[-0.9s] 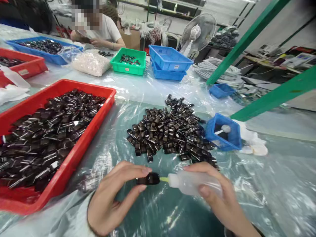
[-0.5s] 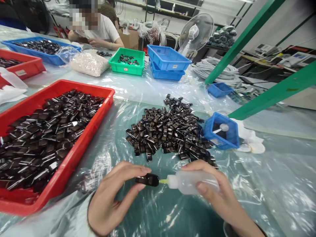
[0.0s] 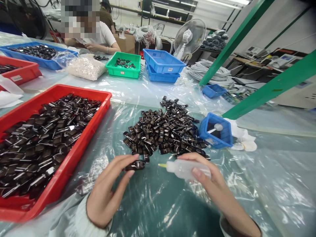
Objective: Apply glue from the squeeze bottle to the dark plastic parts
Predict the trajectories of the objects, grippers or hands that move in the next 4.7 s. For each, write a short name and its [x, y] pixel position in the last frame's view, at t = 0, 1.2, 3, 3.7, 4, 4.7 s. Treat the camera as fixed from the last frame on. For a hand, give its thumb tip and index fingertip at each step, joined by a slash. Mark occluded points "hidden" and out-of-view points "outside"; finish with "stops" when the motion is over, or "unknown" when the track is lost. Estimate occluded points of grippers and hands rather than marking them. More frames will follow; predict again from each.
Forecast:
translucent glue squeeze bottle: [188, 170] [167, 160] [167, 160] [178, 160] [178, 165] [187, 184]
left hand: [129, 168]/[137, 156] [135, 167]/[138, 163] [89, 152]/[88, 128] [140, 161]/[142, 166] [142, 167]/[138, 176] [140, 173]/[146, 165]
right hand: [190, 165]/[179, 160] [214, 151]/[213, 154] [172, 164]/[184, 147] [176, 160]/[174, 148] [176, 167]/[172, 152] [179, 186]/[178, 172]

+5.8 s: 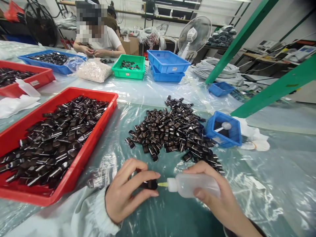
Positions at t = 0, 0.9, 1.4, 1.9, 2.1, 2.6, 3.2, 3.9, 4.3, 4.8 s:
translucent glue squeeze bottle: [194, 186] [193, 182] [193, 184] [193, 184] [193, 184] [193, 184] [174, 159] stops
dark plastic part: [150, 184] [150, 175] [151, 179] [152, 181] [152, 183] [152, 183] [128, 155] [136, 164] [143, 173] [147, 179]
left hand: [155, 190]/[158, 175] [148, 181]/[156, 168] [148, 182]/[157, 169] [148, 184]/[158, 172] [148, 185]/[158, 172] [148, 186]/[158, 173] [129, 158]/[135, 146] [134, 167]/[142, 157] [140, 175]/[149, 166] [141, 182]/[152, 170]
right hand: [194, 186]/[185, 176] [190, 186]/[187, 173] [191, 190]/[186, 175] [192, 188]/[186, 173] [194, 188]/[187, 175] [194, 188]/[186, 176] [173, 163]/[174, 154] [143, 168]/[137, 172] [150, 174]/[152, 176] [150, 180]/[153, 173]

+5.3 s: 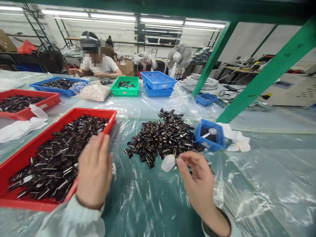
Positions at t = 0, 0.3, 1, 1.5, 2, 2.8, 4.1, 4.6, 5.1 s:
translucent glue squeeze bottle: [168, 163] [169, 163] [176, 168] [176, 176] [178, 177] [176, 181] [178, 177] [178, 177] [178, 171]
dark plastic part: [128, 153] [130, 157] [134, 169] [139, 170] [138, 172] [141, 179] [144, 173] [144, 174] [141, 168]
right hand: [176, 159]/[178, 156] [165, 167]/[168, 156] [169, 169]/[171, 160] [169, 179]/[169, 171] [172, 180]/[171, 172] [171, 185]/[168, 175] [173, 183]/[171, 171] [172, 181]/[171, 170] [174, 172]/[169, 163]

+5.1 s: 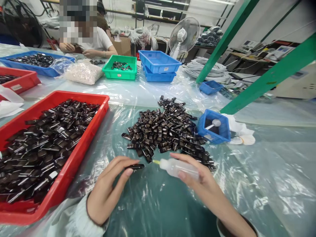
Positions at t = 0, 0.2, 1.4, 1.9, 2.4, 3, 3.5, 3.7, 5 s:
translucent glue squeeze bottle: [179, 169] [169, 167] [167, 171] stops
dark plastic part: [136, 167] [131, 166] [142, 185] [134, 175] [130, 164] [129, 163] [131, 174] [135, 181] hidden
white cloth glove: [244, 138] [244, 138] [183, 209] [232, 172] [257, 154] stops
left hand: [129, 169]/[139, 163] [127, 169]/[130, 165] [136, 180]/[133, 197] [127, 171]/[128, 187] [124, 162]/[125, 174] [126, 167]/[131, 166] [125, 175]/[129, 182] [126, 178]/[132, 184] unknown
right hand: [175, 170]/[169, 159] [166, 174]/[169, 162] [175, 226]/[170, 216] unknown

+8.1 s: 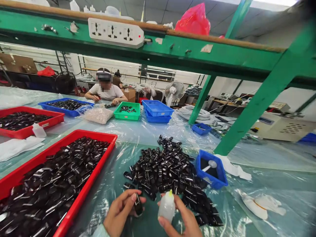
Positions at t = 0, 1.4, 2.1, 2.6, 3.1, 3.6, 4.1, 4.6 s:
translucent glue squeeze bottle: hidden [167, 213] [171, 212] [183, 222] [186, 234] outside outside outside
dark plastic part: [138, 205] [138, 219] [133, 229] [138, 216] [135, 220] [140, 232] outside [140, 236]
left hand: [137, 194]/[141, 194] [136, 220]/[146, 210] [141, 219]/[138, 231] [138, 216]/[146, 209] [138, 224]/[143, 213] outside/[148, 224] outside/[149, 229] outside/[150, 227]

